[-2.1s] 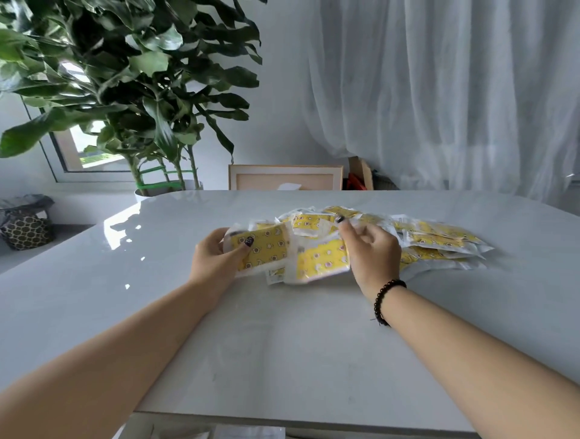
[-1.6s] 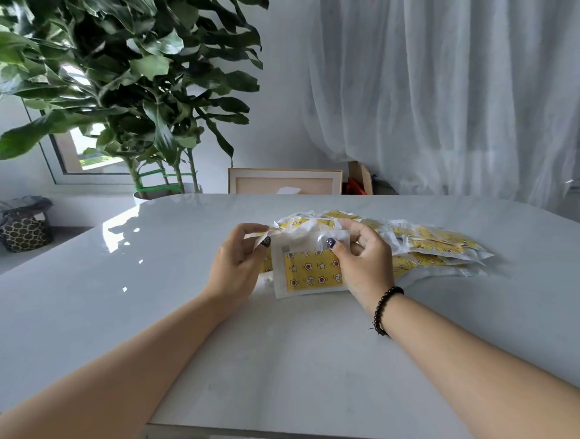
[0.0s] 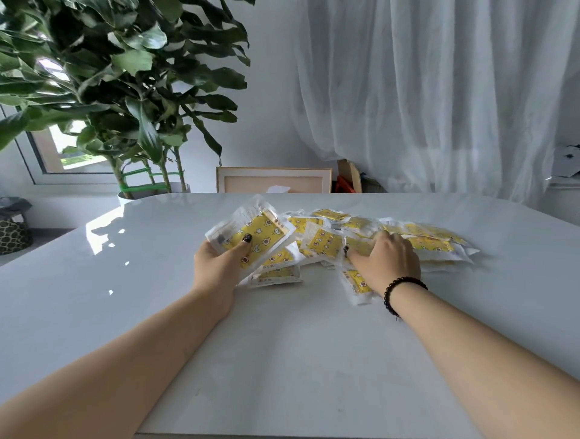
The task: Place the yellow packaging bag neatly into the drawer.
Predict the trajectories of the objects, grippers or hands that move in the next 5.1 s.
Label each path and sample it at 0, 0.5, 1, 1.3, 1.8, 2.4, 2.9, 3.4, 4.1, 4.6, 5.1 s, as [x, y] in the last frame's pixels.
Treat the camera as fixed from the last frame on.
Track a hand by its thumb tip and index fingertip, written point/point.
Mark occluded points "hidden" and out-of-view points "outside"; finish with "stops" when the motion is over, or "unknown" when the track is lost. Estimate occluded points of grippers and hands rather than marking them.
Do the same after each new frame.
stack of yellow packets: [254, 238] [261, 242] [264, 243] [266, 243] [268, 244] [268, 246] [271, 245] [271, 246] [270, 247] [264, 292] outside
pair of yellow packets: [361, 246] [369, 245] [395, 234] [387, 265] [376, 286] [379, 281] [375, 274] [359, 239] [369, 250] [400, 395] outside
left hand: [251, 242]/[243, 230] [258, 245]/[249, 230] [262, 248]/[256, 232] [264, 248]/[258, 232] [265, 250]/[260, 232] [267, 249]/[261, 231] [266, 249]/[261, 232] [269, 249]/[262, 231] [268, 250]/[261, 232] [256, 301]/[254, 272] outside/[181, 419]
right hand: [350, 245]/[375, 246] [360, 257]/[376, 240] [390, 227]/[385, 230] [377, 256]/[405, 254] [374, 287]/[372, 272] [363, 298]/[380, 267] [370, 286]/[368, 262] [344, 241]/[354, 230] [354, 254]/[367, 241] [375, 383]/[421, 392] outside

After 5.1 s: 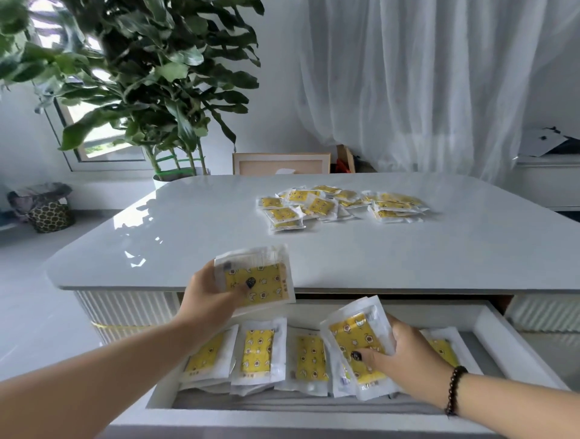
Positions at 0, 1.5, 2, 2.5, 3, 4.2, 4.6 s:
stack of yellow packets: [256, 281] [233, 271] [288, 315] [364, 351] [373, 351] [354, 354] [353, 357]
pair of yellow packets: [360, 347] [306, 355] [305, 347] stops
left hand: [251, 286]/[248, 266] [231, 271]/[230, 256] [284, 310]/[288, 289] [278, 363]/[284, 332] [270, 388]/[287, 335] [352, 391]/[356, 336] [351, 394]/[336, 342]
right hand: [350, 348]/[364, 337] [306, 338]/[327, 337] [311, 317]/[311, 290] [376, 368]/[381, 347] [372, 365]/[379, 361] [366, 353]/[360, 325] [366, 365]/[361, 339]

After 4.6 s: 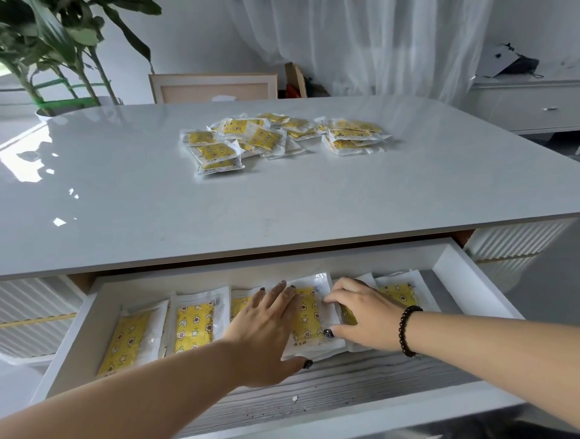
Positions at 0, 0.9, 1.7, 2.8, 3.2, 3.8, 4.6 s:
stack of yellow packets: [215, 152] [215, 152] [212, 149] [213, 141] [230, 147] [240, 147] [180, 131]
left hand: [309, 357]/[291, 299] [195, 175]/[181, 162] [193, 147]/[190, 148] [221, 141]/[217, 137] [216, 134]/[216, 125] [234, 157]/[231, 131] [179, 132]/[173, 132]
right hand: [324, 323]/[317, 293] [303, 191]/[310, 196] [245, 153]/[256, 132] [232, 149]/[223, 128] [241, 139]/[252, 120] [246, 141]/[246, 128] [259, 141]/[250, 139]

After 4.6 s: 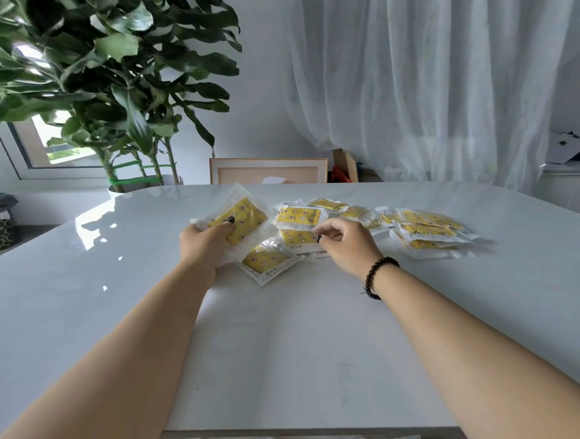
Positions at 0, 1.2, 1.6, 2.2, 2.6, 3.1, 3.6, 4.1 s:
stack of yellow packets: [236, 223] [256, 230] [299, 247] [288, 231] [284, 226] [251, 213] [263, 218] [266, 222]
small bunch of yellow packets: hidden hidden hidden hidden [336, 234] [341, 232] [338, 232] [345, 226]
left hand: [234, 224]/[228, 223] [256, 223]/[264, 226] [285, 246]/[284, 245] [271, 230]/[271, 230] [269, 226]/[270, 229] [234, 212]/[233, 215] [246, 214]/[247, 216] [249, 219]/[244, 228]
right hand: [321, 237]/[312, 234] [319, 225]/[323, 208] [314, 224]/[319, 210] [312, 254]/[312, 241] [310, 246]/[340, 238] [330, 238]/[342, 223] [332, 239]/[335, 240] [347, 213]/[358, 200]

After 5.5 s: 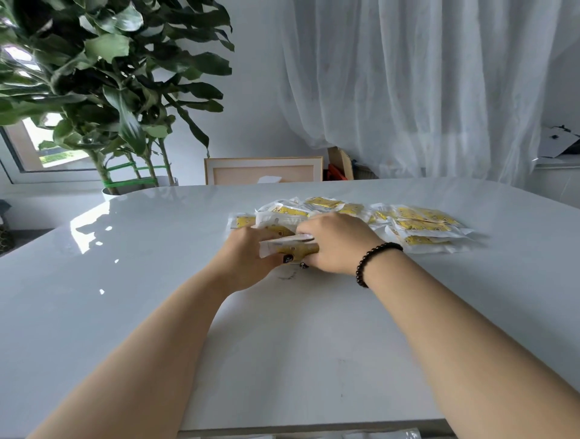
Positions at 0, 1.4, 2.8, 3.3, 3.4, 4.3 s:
stack of yellow packets: [275, 235] [211, 416] outside outside outside outside
small bunch of yellow packets: [292, 247] outside outside outside outside outside
left hand: [286, 253]/[289, 233] [222, 374]/[226, 376] outside outside outside outside
right hand: [303, 253]/[300, 244] outside/[380, 413] outside outside outside/[565, 412] outside

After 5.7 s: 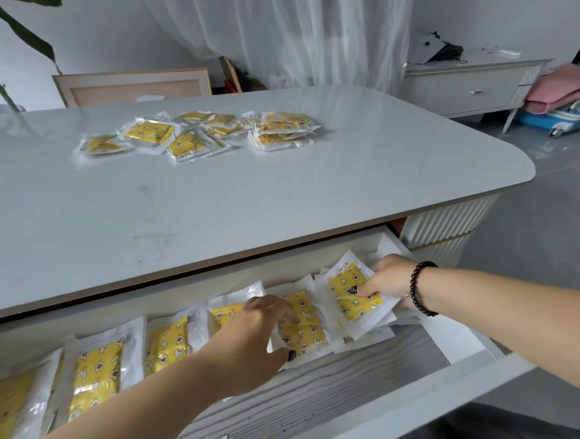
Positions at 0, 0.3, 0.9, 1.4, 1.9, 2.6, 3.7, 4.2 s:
stack of yellow packets: [355, 293] [342, 297] [330, 303] [327, 307] [334, 297] [334, 297] hidden hidden
yellow packet: [104, 145] [104, 145] [104, 145] [104, 145] [104, 145] [104, 145] [73, 155] [64, 159]
yellow packet: [188, 146] [188, 146] [188, 146] [188, 146] [188, 146] [188, 146] [189, 123] [123, 142]
left hand: [292, 343]/[307, 314] [301, 357]/[309, 305] [302, 361]/[311, 304] [303, 364]/[308, 303] [241, 288]/[267, 276] [65, 161]/[51, 146] [42, 150]/[28, 141] [55, 132]/[42, 115]
right hand: [347, 296]/[363, 286] [340, 296]/[364, 283] [325, 293]/[336, 280] [327, 330]/[322, 307] [291, 279]/[287, 279] [216, 149]/[225, 150] [199, 127]/[197, 111] [133, 148]/[143, 115]

